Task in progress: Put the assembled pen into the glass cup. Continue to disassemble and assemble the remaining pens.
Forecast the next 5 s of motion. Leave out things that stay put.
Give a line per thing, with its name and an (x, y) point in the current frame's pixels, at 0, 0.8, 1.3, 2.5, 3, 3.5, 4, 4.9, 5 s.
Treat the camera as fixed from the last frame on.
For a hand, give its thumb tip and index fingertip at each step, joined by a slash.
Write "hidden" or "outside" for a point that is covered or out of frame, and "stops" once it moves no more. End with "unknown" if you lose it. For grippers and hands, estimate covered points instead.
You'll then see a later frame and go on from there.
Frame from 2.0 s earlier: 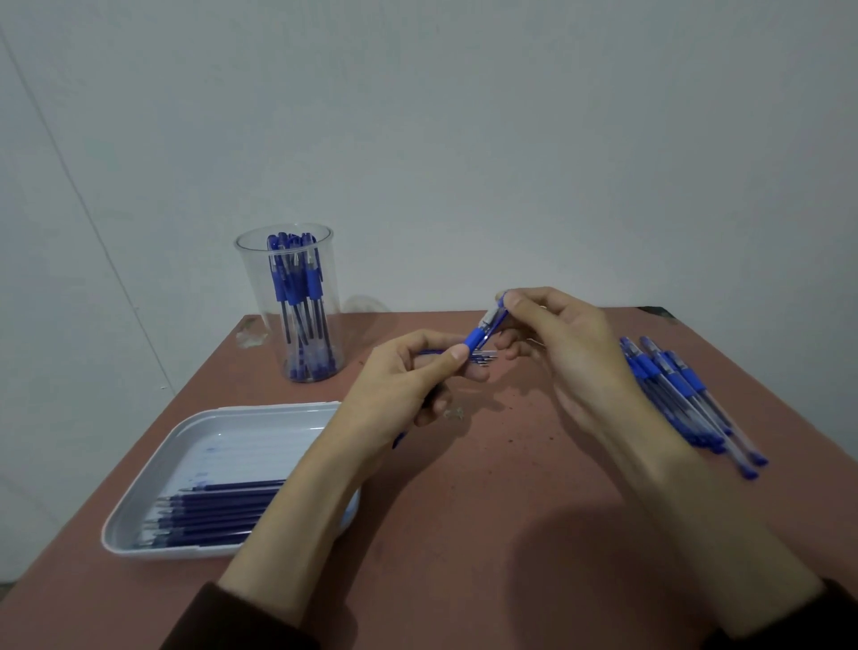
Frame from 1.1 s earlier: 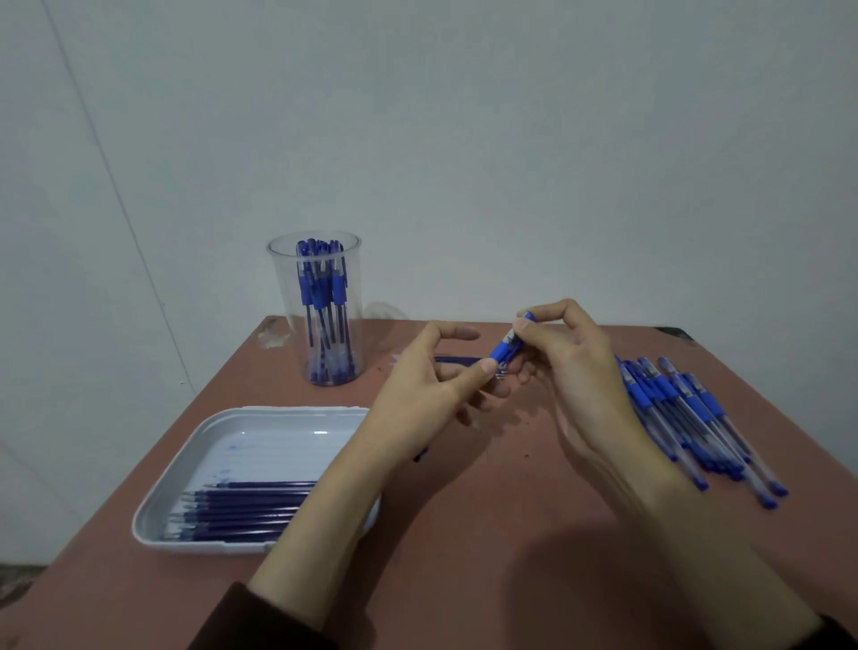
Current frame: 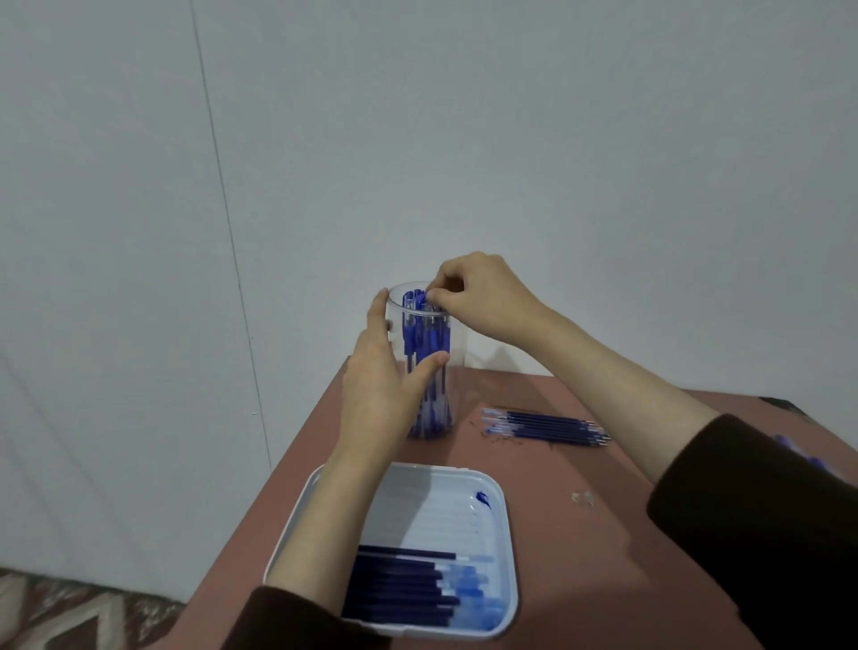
blue gel pen: hidden hidden hidden (664, 456) (676, 436) (669, 478) (663, 482) (648, 471) (643, 470)
clear pen cap with blue clip: hidden hidden hidden (602, 428) (667, 568) (649, 587) stops
silver pen tip cone: hidden hidden hidden hidden (613, 389) (608, 395) (604, 405) (590, 394) (576, 391)
left hand: (450, 348)/(384, 282) (630, 427)/(633, 382) (645, 444)/(655, 406) (588, 416)/(595, 405) (650, 543)/(654, 552) (621, 402)/(630, 380) (617, 398)/(628, 404) (603, 398)/(584, 363) (592, 395)/(576, 363)
right hand: (433, 290)/(426, 301) (676, 427)/(672, 429) (714, 482)/(760, 485) (604, 428)/(585, 416) (638, 417)/(627, 402) (640, 427)/(622, 456) (631, 423)/(600, 450) (607, 416)/(598, 434) (599, 424)/(601, 442)

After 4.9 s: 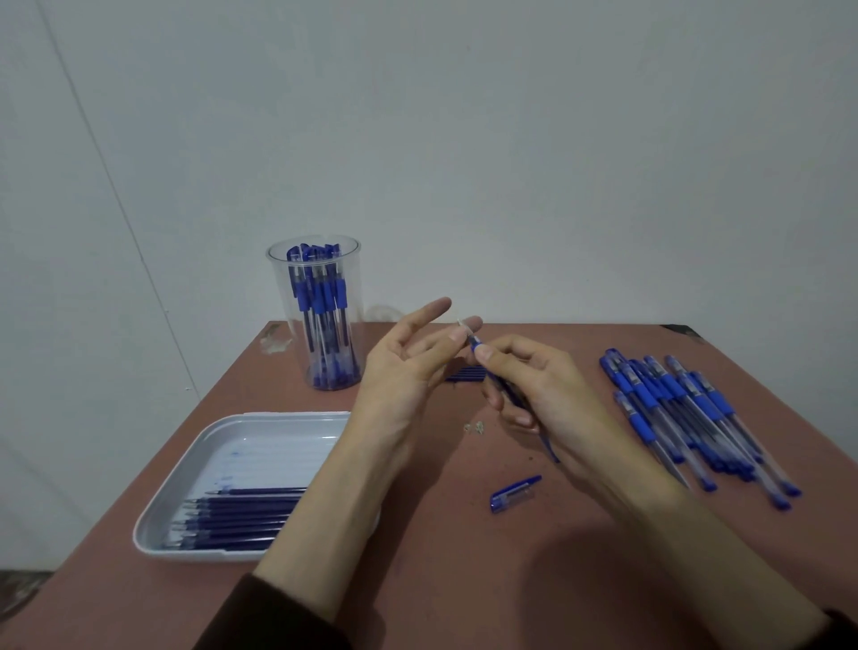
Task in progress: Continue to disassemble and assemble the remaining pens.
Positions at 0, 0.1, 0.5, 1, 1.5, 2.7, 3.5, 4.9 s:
blue gel pen: (511, 393) (507, 393) (541, 368) (547, 382) (515, 372) (419, 350) (404, 342) (451, 385)
silver pen tip cone: (465, 328) (452, 327) (470, 379) (489, 440) hidden (490, 445) stops
blue ink refill: hidden hidden hidden hidden hidden (578, 314) (449, 379) hidden
left hand: (467, 329)/(457, 299) (458, 327)/(448, 300) (496, 401)/(498, 391) (500, 451)/(510, 430) (509, 360)/(509, 348) (416, 348)/(430, 338) (402, 339)/(413, 326) (309, 503)/(318, 496)
right hand: (476, 347)/(466, 364) (470, 355)/(471, 371) (518, 333)/(518, 345) (515, 329)/(510, 340) (525, 313)/(520, 326) (638, 303)/(637, 302) (499, 369)/(484, 369) (419, 385)/(412, 378)

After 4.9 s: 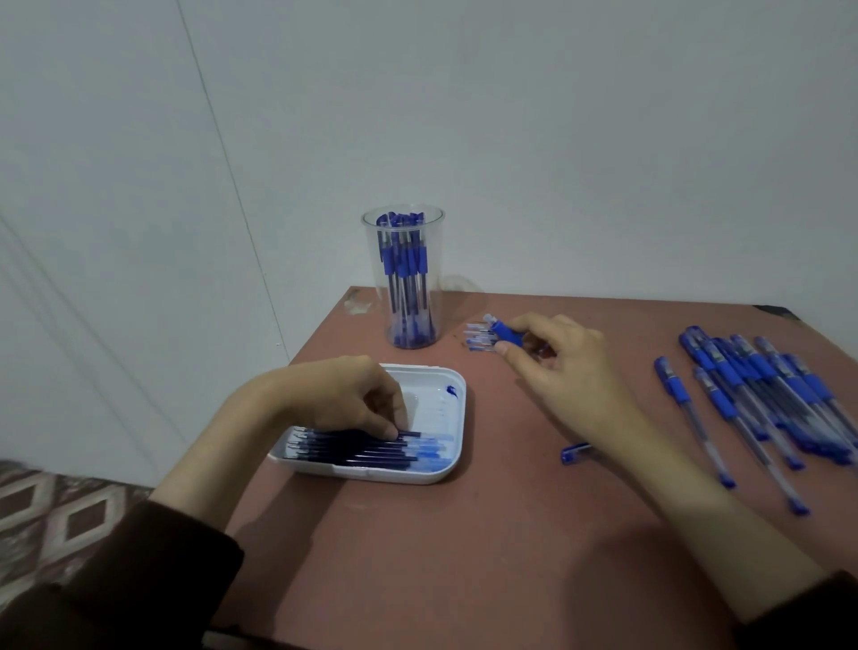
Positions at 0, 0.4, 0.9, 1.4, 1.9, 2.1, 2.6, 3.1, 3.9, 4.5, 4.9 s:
blue gel pen: (528, 346) (565, 338) (568, 343) (563, 342) (596, 327) (598, 325) (572, 326) (564, 337) (545, 345) (538, 344) (543, 354)
silver pen tip cone: (561, 406) (561, 406) (561, 406) (561, 406) (561, 406) (542, 378) (490, 302) (498, 306) (506, 282) (497, 290) (503, 300)
blue ink refill: (391, 433) (469, 338) (471, 342) (504, 330) hidden hidden hidden hidden hidden hidden hidden
left hand: (397, 439)/(405, 434) (459, 338)/(478, 329) (458, 338)/(486, 324) (475, 329)/(497, 313) (547, 359)/(554, 360) (574, 399)/(580, 391) (493, 304)/(487, 279) (505, 308)/(499, 282) (503, 290)/(513, 290) (504, 289)/(518, 299) (505, 292)/(519, 296)
right hand: (498, 344)/(492, 337) (539, 339)/(527, 326) (542, 341)/(529, 330) (526, 341)/(514, 329) (570, 302)/(563, 290) (571, 301)/(563, 291) (533, 319)/(526, 308) (526, 334)/(523, 326) (522, 313)/(505, 322) (513, 319)/(507, 320) (519, 320)/(501, 339)

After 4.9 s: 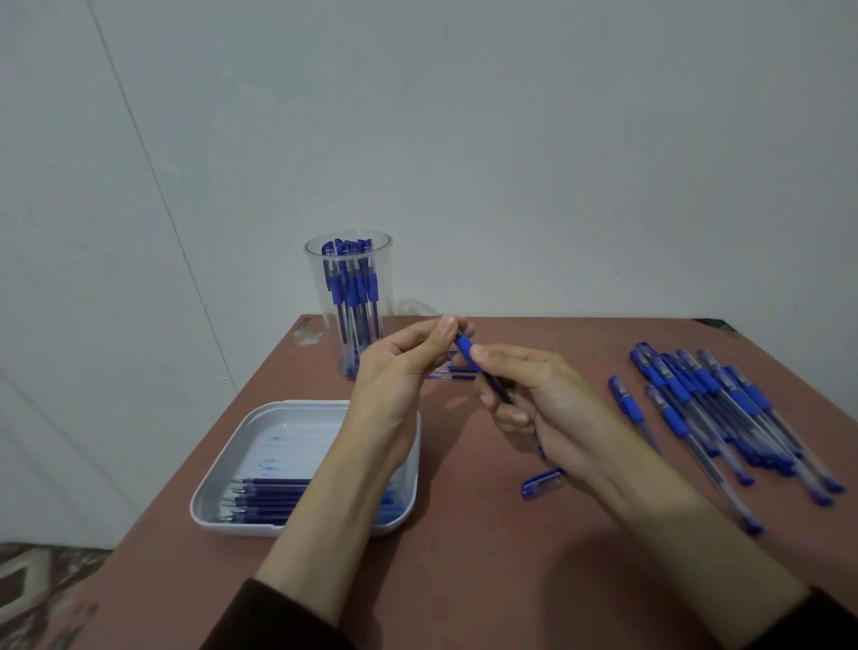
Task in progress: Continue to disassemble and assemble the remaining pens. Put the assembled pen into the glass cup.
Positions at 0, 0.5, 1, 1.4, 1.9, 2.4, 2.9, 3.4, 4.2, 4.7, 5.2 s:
blue gel pen: (496, 385) (551, 359) (545, 352) (534, 365) (529, 367) (526, 365) (520, 367) (466, 266) (372, 301) (370, 298) hidden
clear pen cap with blue clip: (543, 484) (550, 470) (438, 364) (444, 362) (445, 368) (458, 368) (463, 365) (472, 211) (382, 255) (378, 251) hidden
silver pen tip cone: (453, 330) (515, 312) (484, 343) (476, 364) (472, 367) hidden hidden hidden hidden hidden hidden
left hand: (454, 321)/(470, 325) (580, 485)/(563, 454) (447, 357)/(453, 342) (454, 357)/(461, 342) (460, 364)/(466, 347) (476, 369)/(481, 354) (476, 359)/(481, 355) (384, 299)/(329, 251) (373, 296)/(306, 236) (373, 296)/(299, 234) (498, 344)/(491, 295)
right hand: (470, 350)/(452, 371) (527, 333)/(525, 340) (511, 351)/(496, 342) (504, 364)/(491, 353) (500, 367)/(486, 358) (495, 367)/(481, 362) (494, 368)/(477, 360) (460, 258)/(467, 247) (360, 234)/(355, 249) (357, 228)/(346, 239) (539, 328)/(523, 328)

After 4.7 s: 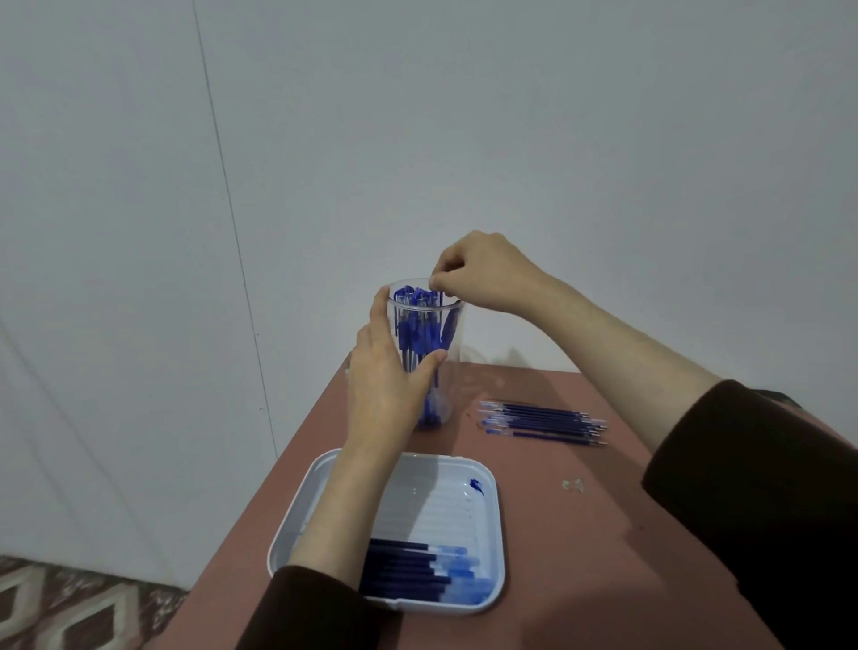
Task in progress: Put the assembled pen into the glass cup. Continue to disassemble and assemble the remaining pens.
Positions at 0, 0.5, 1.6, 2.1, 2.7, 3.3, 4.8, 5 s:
blue gel pen: hidden (746, 540) (671, 460) (697, 443) (675, 468) (666, 475) (665, 438) (680, 433)
clear pen cap with blue clip: hidden hidden (576, 434) (606, 497) (625, 546) stops
silver pen tip cone: hidden hidden hidden (639, 406) (609, 388) (589, 400) (575, 424) (579, 449)
left hand: (447, 347)/(380, 281) (588, 413)/(578, 360) (585, 430)/(596, 416) (600, 481)/(600, 474) (601, 414)/(619, 416) (606, 406)/(604, 408) (575, 418)/(578, 407) (610, 494)/(618, 489)
right hand: (438, 279)/(427, 289) (619, 396)/(601, 394) (597, 433)/(578, 424) (660, 433)/(640, 413) (624, 413)/(601, 432) (608, 432)/(584, 444) (617, 410)/(612, 418) (630, 402)/(623, 409)

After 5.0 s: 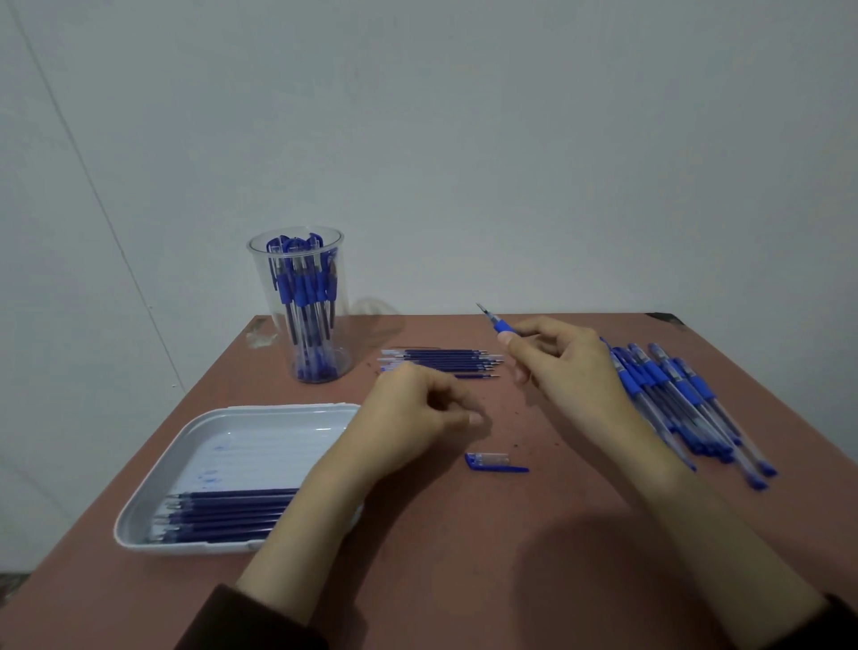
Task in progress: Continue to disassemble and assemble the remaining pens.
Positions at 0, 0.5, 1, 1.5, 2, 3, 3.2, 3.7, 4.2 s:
blue gel pen: (526, 350) (512, 359) (501, 378) (506, 377) (544, 345) (457, 410) (438, 431) (448, 423) (536, 358)
silver pen tip cone: (448, 380) (462, 438) stops
blue ink refill: hidden hidden (440, 337) (370, 307) (448, 348) hidden hidden hidden hidden
blue ink refill: hidden hidden hidden hidden hidden hidden hidden (269, 496) (425, 358)
left hand: (482, 418)/(488, 412) (471, 353)/(470, 347) (411, 307)/(411, 313) (367, 302)/(357, 283) (435, 351)/(450, 336) (350, 395)/(367, 390) (289, 494)/(300, 473) (282, 498)/(281, 480) (411, 363)/(449, 336)
right hand: (500, 330)/(494, 338) (489, 337)/(481, 344) (467, 361)/(463, 364) (473, 371)/(473, 379) (519, 333)/(514, 341) (423, 408)/(425, 410) (405, 435)/(399, 410) (417, 426)/(416, 426) (506, 347)/(495, 338)

